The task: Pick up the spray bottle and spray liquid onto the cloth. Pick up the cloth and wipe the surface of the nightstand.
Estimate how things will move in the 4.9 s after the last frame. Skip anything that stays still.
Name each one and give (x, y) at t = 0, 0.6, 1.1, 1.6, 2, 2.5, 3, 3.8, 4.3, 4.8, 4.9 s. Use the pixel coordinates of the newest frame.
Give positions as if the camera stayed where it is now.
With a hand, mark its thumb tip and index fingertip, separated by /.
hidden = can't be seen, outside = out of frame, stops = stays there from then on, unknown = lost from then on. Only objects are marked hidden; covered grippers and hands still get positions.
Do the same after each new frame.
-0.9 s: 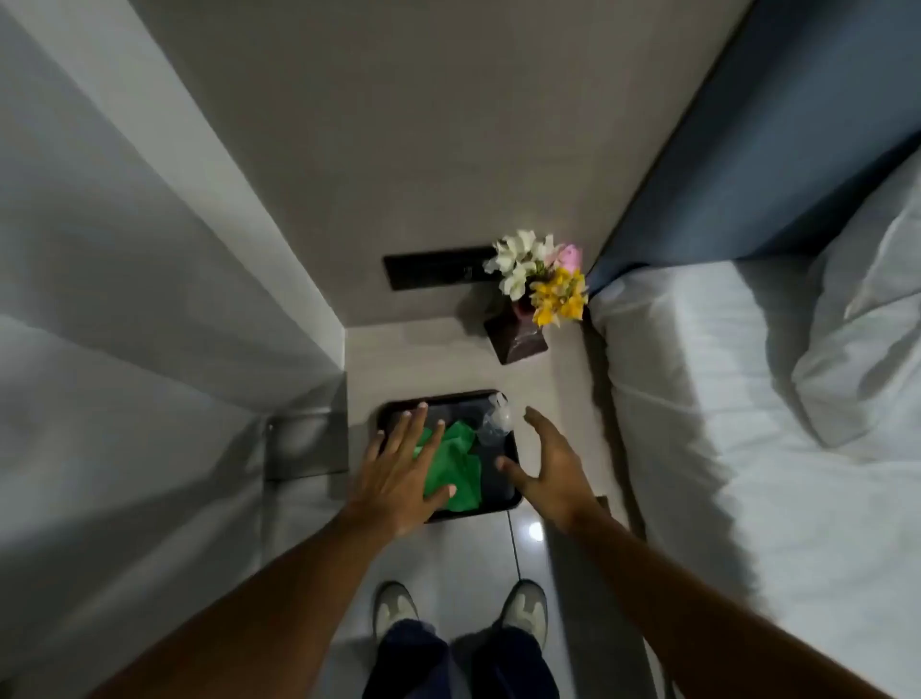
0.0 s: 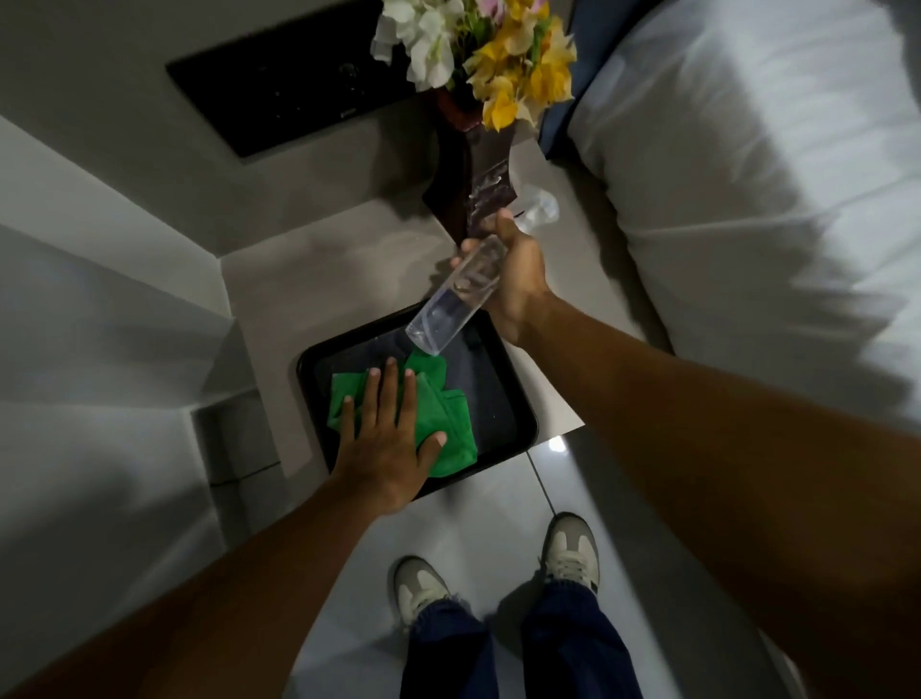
clear spray bottle: (469, 285) (458, 271) (372, 193) (374, 225) (376, 238) stops
green cloth: (420, 414) (420, 414) (420, 414) (420, 414) (399, 415) (397, 399) (462, 357) (481, 208) (511, 197) (528, 184) (509, 199)
left hand: (439, 429)/(402, 368) (440, 430)/(404, 366) (440, 429)/(404, 368) (434, 429)/(403, 368) (383, 431)/(377, 373) (381, 438)/(374, 376) (467, 257)/(520, 165) (498, 152)/(528, 23) (492, 144)/(537, 32) stops
right hand: (499, 221)/(483, 233) (493, 209)/(471, 220) (352, 207)/(373, 168) (340, 246)/(390, 175) (394, 474)/(398, 388) (401, 446)/(394, 386) (465, 362)/(482, 312) (453, 221)/(496, 198) (480, 196)/(523, 174) (510, 183)/(544, 158) (483, 201)/(519, 169)

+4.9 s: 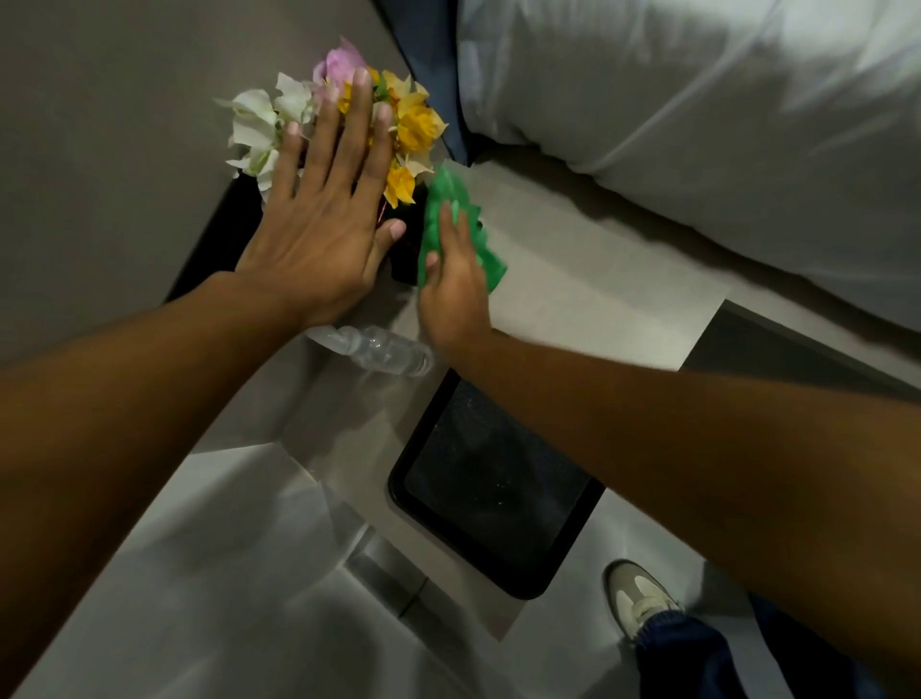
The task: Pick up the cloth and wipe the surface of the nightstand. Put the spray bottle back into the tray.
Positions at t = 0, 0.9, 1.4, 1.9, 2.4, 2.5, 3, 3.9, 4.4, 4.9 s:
clear spray bottle: (378, 349) (378, 349) (378, 349) (378, 349) (378, 349) (378, 349) (378, 349) (361, 340) (501, 398) (489, 401)
green cloth: (459, 231) (470, 234) (457, 268) (445, 233) (448, 402) (451, 466) (464, 480) (475, 495) stops
left hand: (403, 214)/(374, 100) (401, 217)/(384, 109) (402, 220)/(390, 112) (406, 220)/(380, 110) (408, 240)/(376, 122) (397, 243)/(374, 118) (415, 547)/(343, 503) (517, 513)/(460, 482) (520, 518)/(459, 482) (517, 521)/(454, 481)
right hand: (438, 253)/(448, 202) (451, 240)/(467, 197) (439, 284)/(454, 247) (418, 264)/(433, 219) (519, 461)/(445, 408) (489, 530)/(439, 500) (496, 544)/(453, 480) (372, 380)/(374, 331) (499, 437)/(500, 384) (482, 452)/(481, 371)

